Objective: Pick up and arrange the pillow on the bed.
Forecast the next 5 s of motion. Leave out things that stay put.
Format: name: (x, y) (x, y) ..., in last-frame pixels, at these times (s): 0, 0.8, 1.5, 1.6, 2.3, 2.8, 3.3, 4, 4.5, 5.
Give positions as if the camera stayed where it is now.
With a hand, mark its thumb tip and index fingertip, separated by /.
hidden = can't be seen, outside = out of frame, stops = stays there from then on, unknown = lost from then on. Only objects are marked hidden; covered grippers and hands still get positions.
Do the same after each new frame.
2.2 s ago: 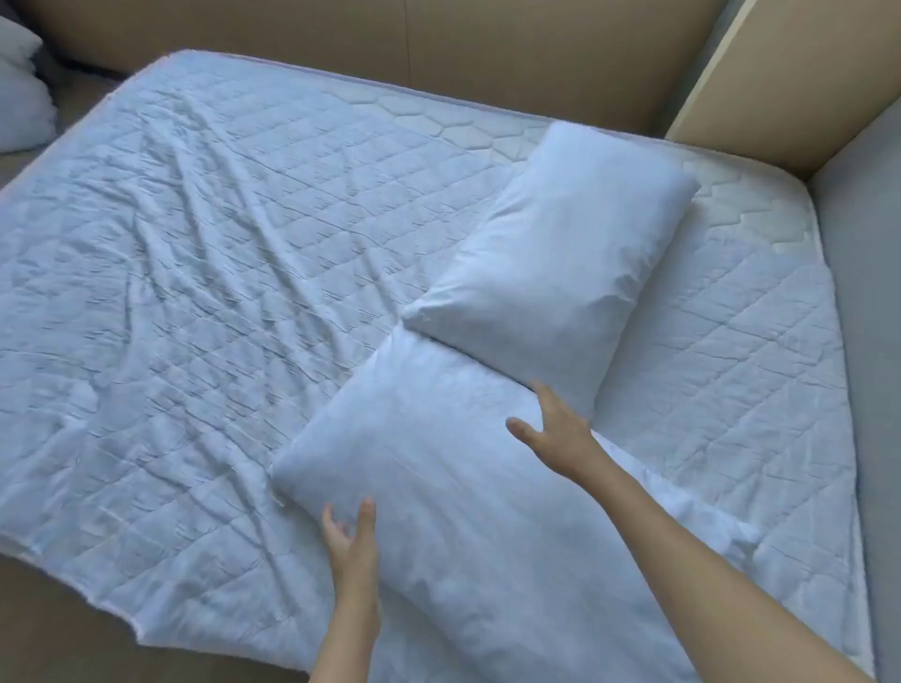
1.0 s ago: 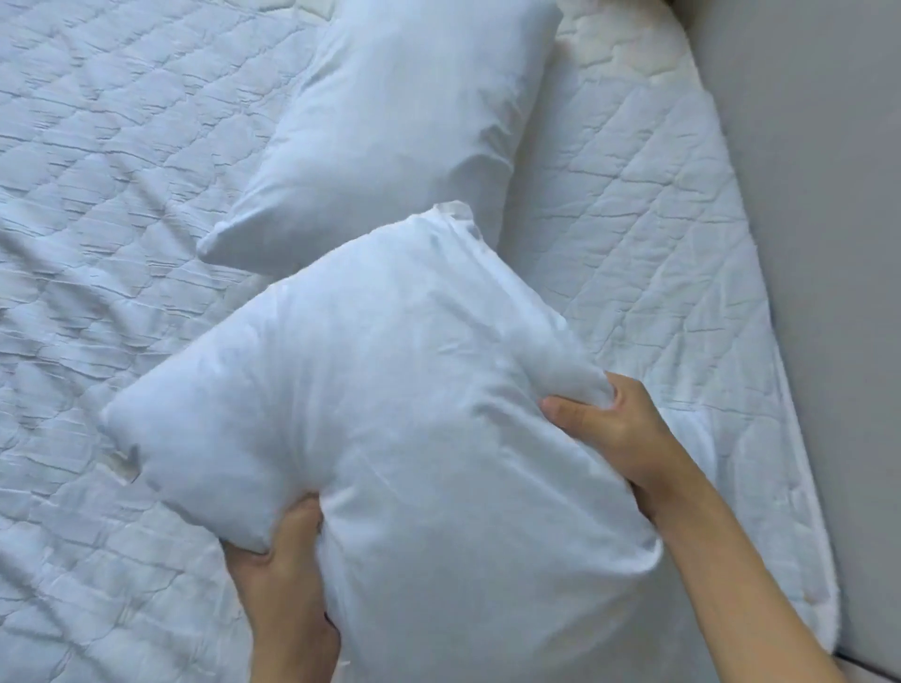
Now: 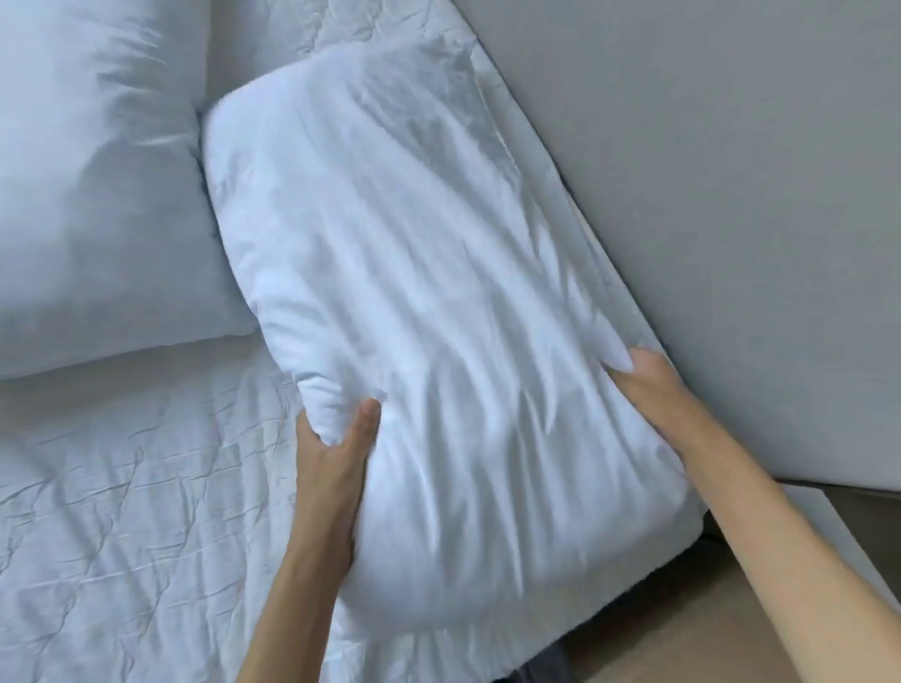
white pillow: (450, 338) (513, 362) (506, 368) (492, 371) (488, 312) (491, 330) (512, 321) (528, 330) (497, 300) (483, 301)
left hand: (376, 400)/(352, 379) (417, 343)/(400, 316) (491, 557)/(452, 532) (456, 535)/(429, 506) (336, 216)/(274, 193) (441, 321)/(454, 269) (509, 391)/(536, 355) (490, 328)/(514, 282) (490, 216)/(518, 197) (386, 101)/(393, 82)
right hand: (573, 357)/(576, 370) (617, 309)/(619, 308) (635, 383)/(627, 389) (632, 409)/(634, 413) (550, 116)/(558, 96) (519, 427)/(538, 381) (511, 399)/(526, 348) (527, 414)/(557, 378) (555, 333)/(603, 316) (565, 400)/(616, 403)

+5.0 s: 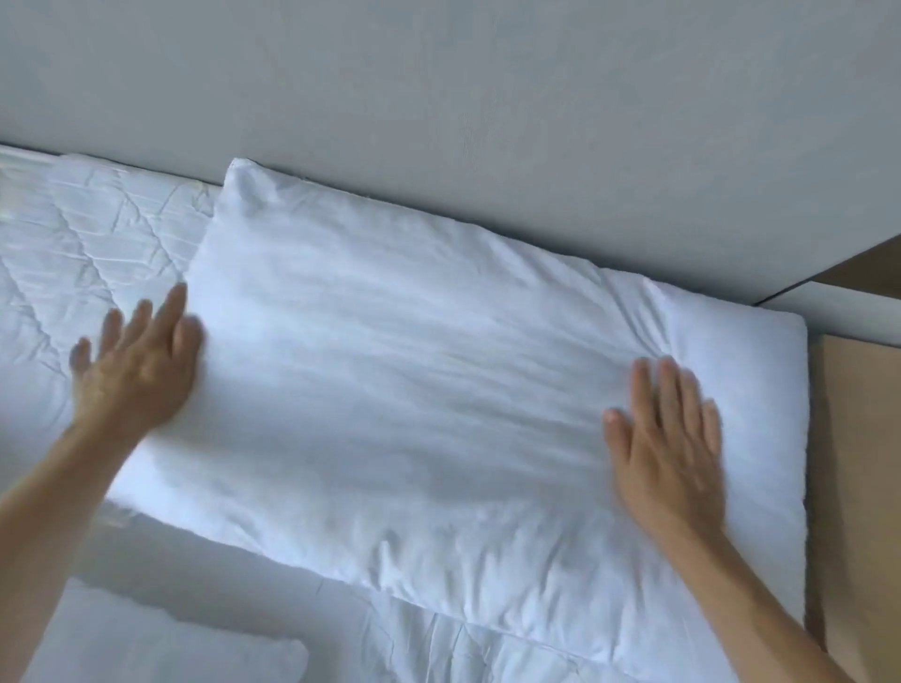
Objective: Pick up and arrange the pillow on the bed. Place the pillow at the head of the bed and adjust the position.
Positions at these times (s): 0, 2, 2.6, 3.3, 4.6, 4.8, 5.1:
white pillow: (472, 408) outside outside outside (608, 261) stops
left hand: (191, 326)/(173, 298) (504, 150)/(421, 144) outside outside outside outside outside
right hand: (616, 416)/(644, 373) outside outside outside outside outside outside

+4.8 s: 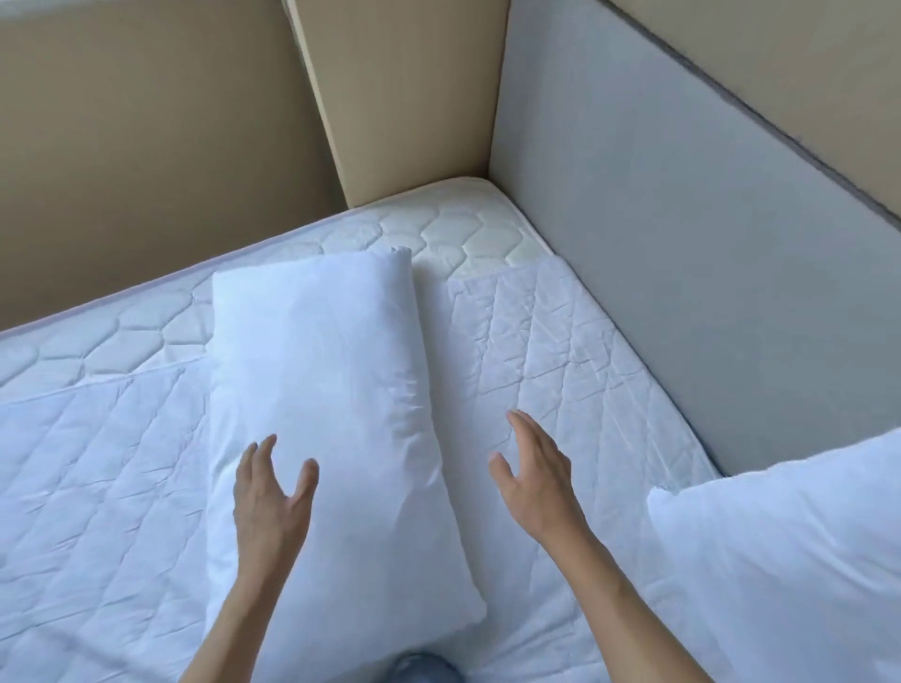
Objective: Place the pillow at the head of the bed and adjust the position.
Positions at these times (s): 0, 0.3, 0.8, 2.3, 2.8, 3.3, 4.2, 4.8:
white pillow: (331, 451) (331, 451) (342, 429) (457, 354) (471, 332) (498, 347) (510, 346) (507, 339)
left hand: (312, 462)/(275, 437) (263, 487)/(227, 472) (246, 541)/(203, 548) (376, 301)/(355, 278) (452, 389)/(426, 386) (497, 439)/(465, 438) (472, 338)/(433, 332) (441, 309)/(412, 316)
right hand: (495, 451)/(510, 410) (421, 454)/(442, 420) (398, 485)/(419, 468) (525, 276)/(518, 263) (571, 340)/(570, 362) (642, 374)/(645, 393) (582, 312)/(582, 316) (545, 221)/(542, 255)

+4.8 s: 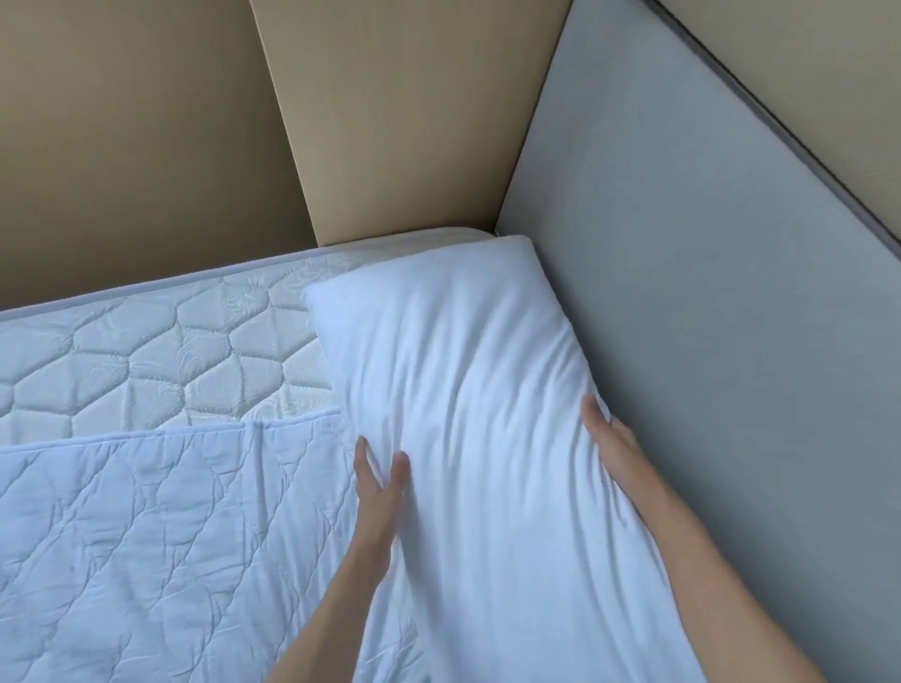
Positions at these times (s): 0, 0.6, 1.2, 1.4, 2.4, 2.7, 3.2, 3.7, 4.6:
white pillow: (493, 465) (545, 363) (573, 362) (585, 358) (571, 319) (590, 330) (601, 355) (580, 323) (568, 321)
left hand: (408, 449)/(369, 432) (463, 322)/(450, 320) (578, 498)/(539, 496) (593, 535)/(574, 525) (523, 355)/(522, 364) (573, 491)/(565, 502) (565, 569)/(579, 586) (594, 625)/(606, 632) (601, 675)/outside
right hand: (583, 384)/(562, 398) (650, 312)/(638, 290) (731, 467)/(738, 416) (802, 483)/(845, 506) (639, 216)/(646, 238) (688, 333)/(712, 359) (792, 466)/(837, 523) outside outside

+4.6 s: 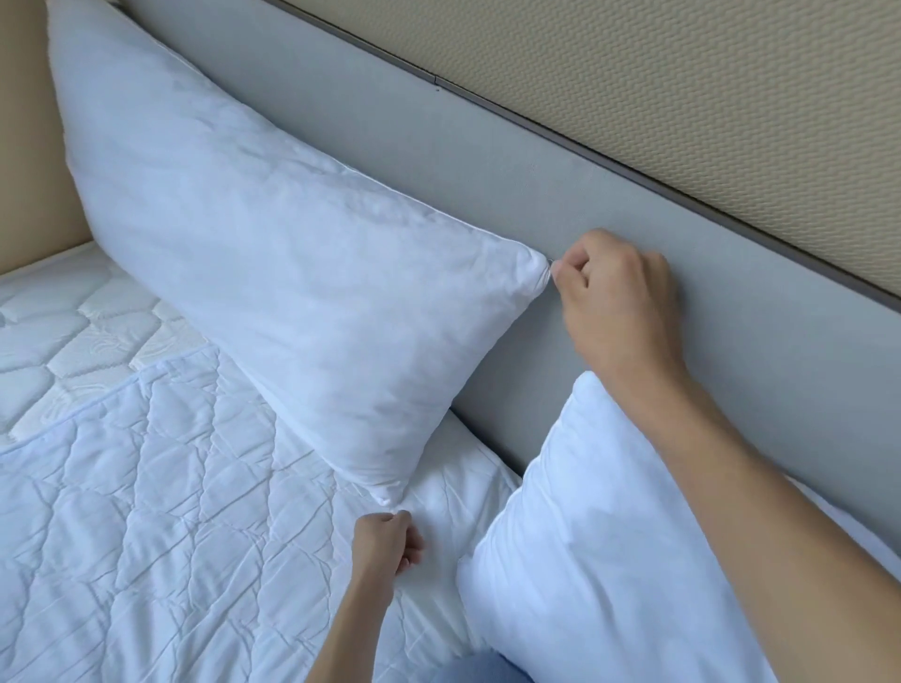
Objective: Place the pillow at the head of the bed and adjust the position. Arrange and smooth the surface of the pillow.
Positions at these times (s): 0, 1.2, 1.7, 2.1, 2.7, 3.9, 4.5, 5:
white pillow: (641, 577) (654, 545) (643, 559) outside outside outside outside outside
left hand: (407, 530)/(415, 538) (418, 510)/(417, 529) (399, 507)/(395, 519) (539, 421)/(548, 405) (759, 476)/(771, 477) (851, 607)/(896, 612) (769, 482)/(733, 440) (660, 382)/(654, 371)
right hand: (563, 256)/(572, 274) (577, 284)/(615, 308) (566, 281)/(585, 289) (762, 452)/(759, 450) outside outside outside outside

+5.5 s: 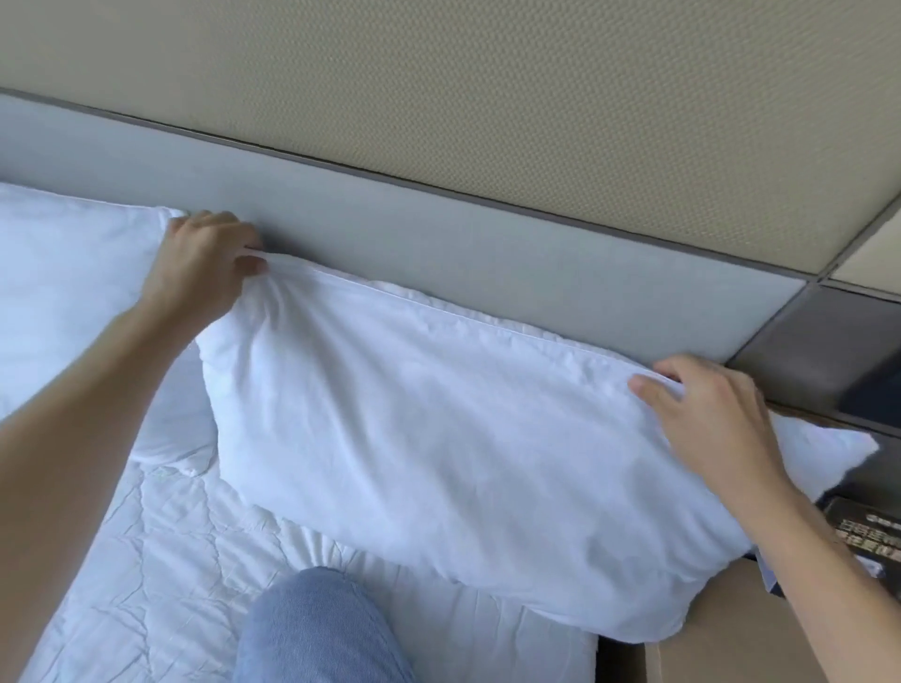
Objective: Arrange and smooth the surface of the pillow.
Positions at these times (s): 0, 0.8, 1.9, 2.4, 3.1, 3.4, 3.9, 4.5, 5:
white pillow: (472, 444) (438, 433) (458, 447) (484, 446) (467, 423) (447, 419) (438, 413) (460, 422) (456, 427)
left hand: (252, 264)/(245, 255) (249, 249)/(242, 240) (589, 361)/(567, 339) (577, 309)/(561, 313) (764, 368)/(730, 367) (765, 367)/(736, 372) (758, 360)/(741, 365) (766, 359)/(740, 360) (767, 361)/(738, 358)
right hand: (641, 380)/(659, 385) (431, 294)/(459, 313) (759, 420)/(750, 416) (877, 386)/(887, 395) outside/(887, 414) (723, 615)/(696, 589) (702, 641)/(706, 650) (733, 614)/(730, 638) (883, 427)/(874, 420)

